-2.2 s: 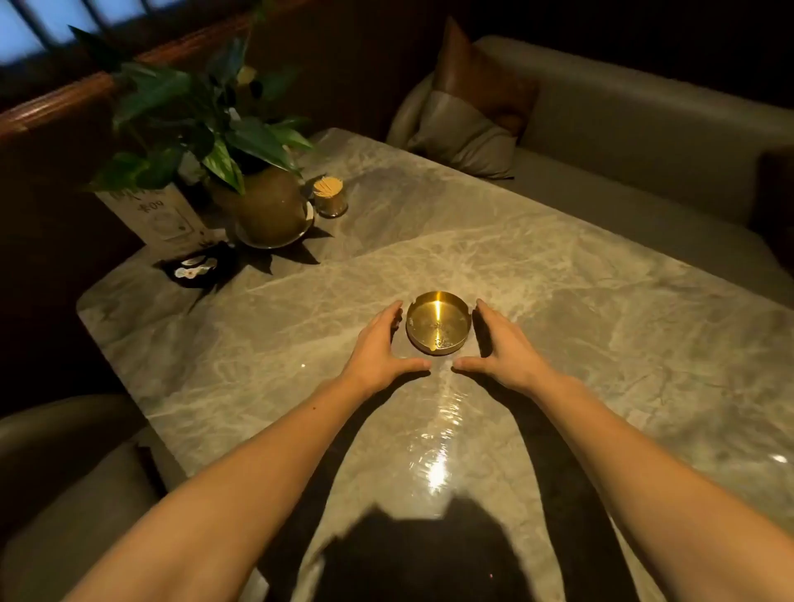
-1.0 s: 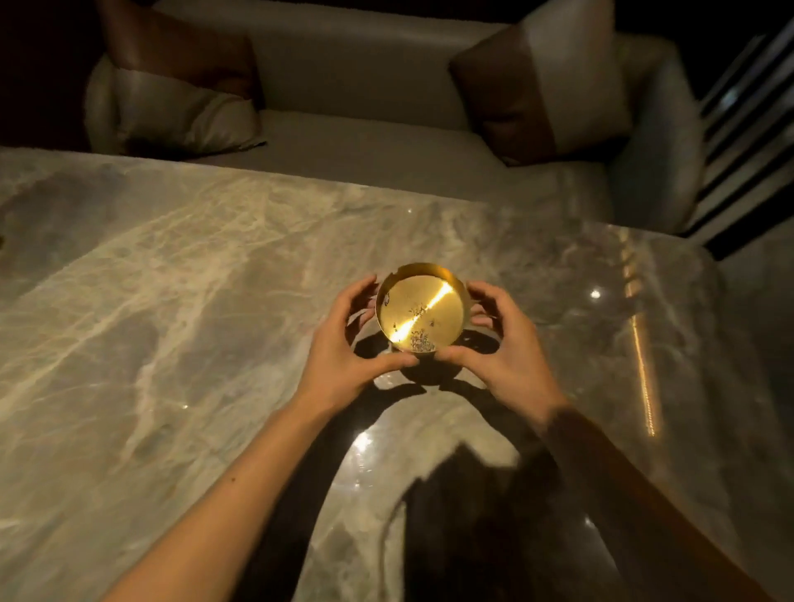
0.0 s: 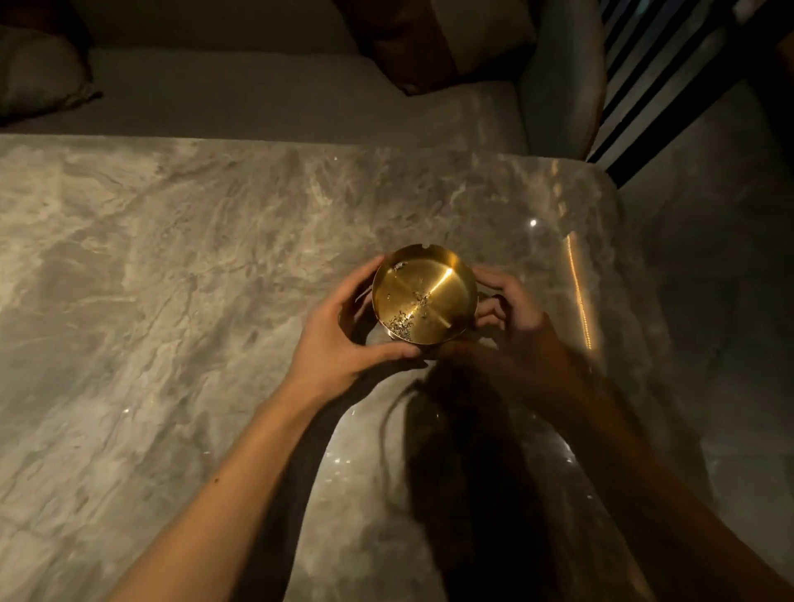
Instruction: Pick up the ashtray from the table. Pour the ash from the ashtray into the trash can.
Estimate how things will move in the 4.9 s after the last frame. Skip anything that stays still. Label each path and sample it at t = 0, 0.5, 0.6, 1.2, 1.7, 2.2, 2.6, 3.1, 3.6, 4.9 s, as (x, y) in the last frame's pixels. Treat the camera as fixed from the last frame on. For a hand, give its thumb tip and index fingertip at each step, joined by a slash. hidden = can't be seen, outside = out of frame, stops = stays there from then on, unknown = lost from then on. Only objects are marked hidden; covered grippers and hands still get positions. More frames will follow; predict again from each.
round gold metal ashtray: (424, 295) (744, 309) (779, 322) outside outside (689, 396) (631, 409) (593, 424) (578, 424) (568, 416)
left hand: (413, 355)/(387, 265) (740, 374)/(673, 281) (753, 384)/(701, 293) outside/(746, 304) outside/(741, 341) (693, 427)/(655, 385) (632, 432)/(621, 410) (586, 436)/(577, 421) (568, 423)/(553, 420) (562, 427)/(544, 407)
right hand: (440, 354)/(465, 271) (771, 372)/(768, 285) outside outside outside (704, 421)/(693, 383) (641, 425)/(632, 399) (606, 437)/(598, 425) (589, 426)/(586, 422) (582, 424)/(574, 413)

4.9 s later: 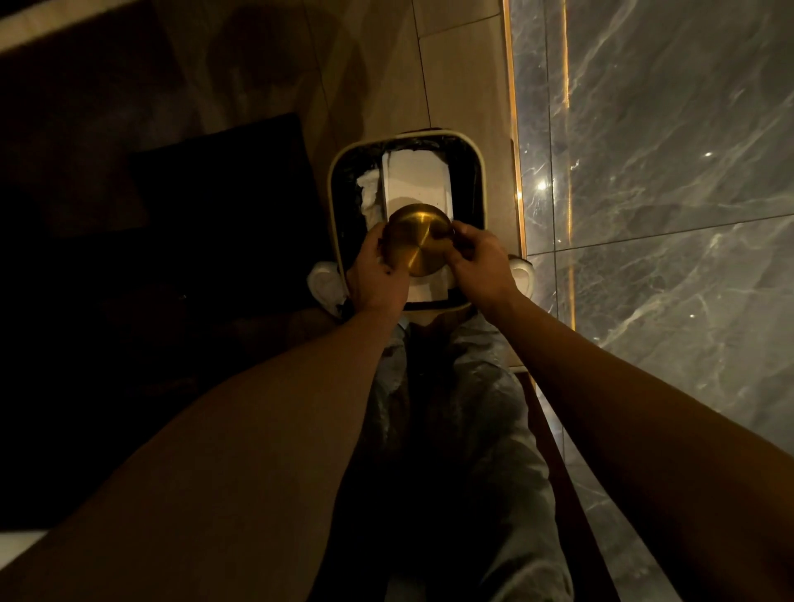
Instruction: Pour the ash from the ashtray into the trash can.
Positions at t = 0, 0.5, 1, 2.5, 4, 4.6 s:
round gold metal ashtray: (418, 238) (424, 235) (430, 229) (419, 232) (453, 226) (498, 219)
left hand: (405, 259)/(384, 226) (429, 283)/(387, 212) (448, 271)/(406, 198) (443, 277)/(411, 216) (444, 198)/(446, 215) (472, 252)/(462, 182)
right hand: (445, 247)/(442, 226) (454, 241)/(446, 215) (453, 230)/(453, 200) (430, 226)/(430, 173) (496, 216)/(482, 205) (571, 205)/(554, 189)

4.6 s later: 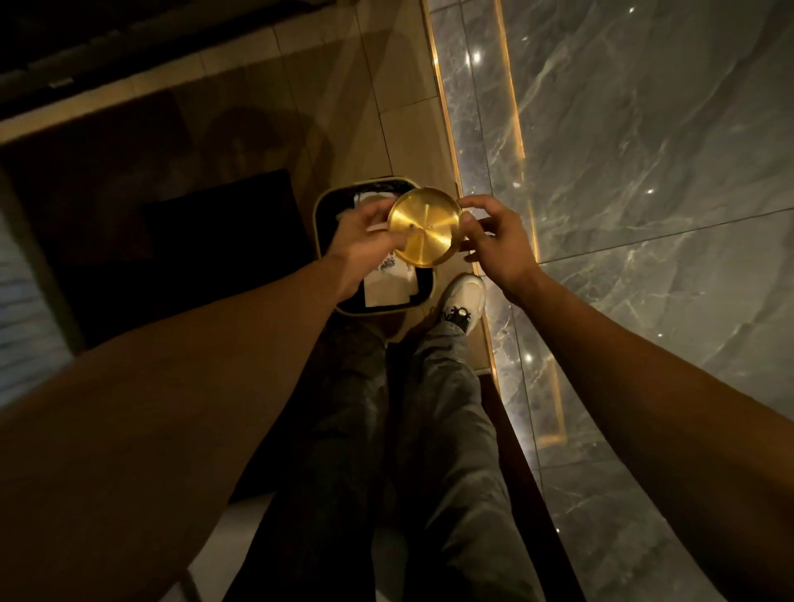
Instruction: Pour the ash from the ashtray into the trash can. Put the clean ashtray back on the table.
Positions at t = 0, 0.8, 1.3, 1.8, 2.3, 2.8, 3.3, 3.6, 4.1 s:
round gold metal ashtray: (424, 227) (292, 167) hidden hidden hidden hidden hidden hidden hidden
left hand: (409, 247)/(402, 206) (336, 352)/(167, 91) unknown
right hand: (465, 215)/(457, 207) (361, 336)/(405, 33) unknown

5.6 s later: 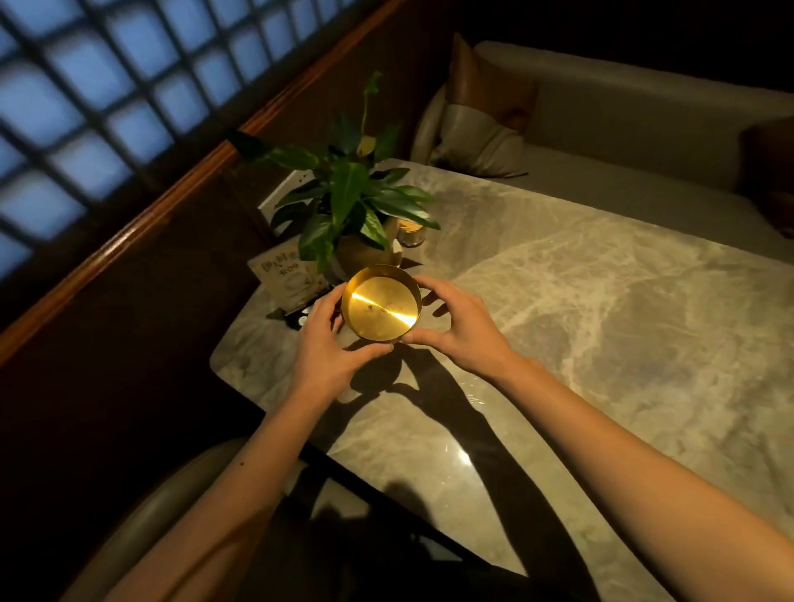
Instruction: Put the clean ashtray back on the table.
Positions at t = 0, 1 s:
round gold metal ashtray: (381, 304) (304, 340)
left hand: (387, 350)/(349, 286) (313, 374)/(282, 332)
right hand: (398, 338)/(409, 277) (318, 366)/(328, 320)

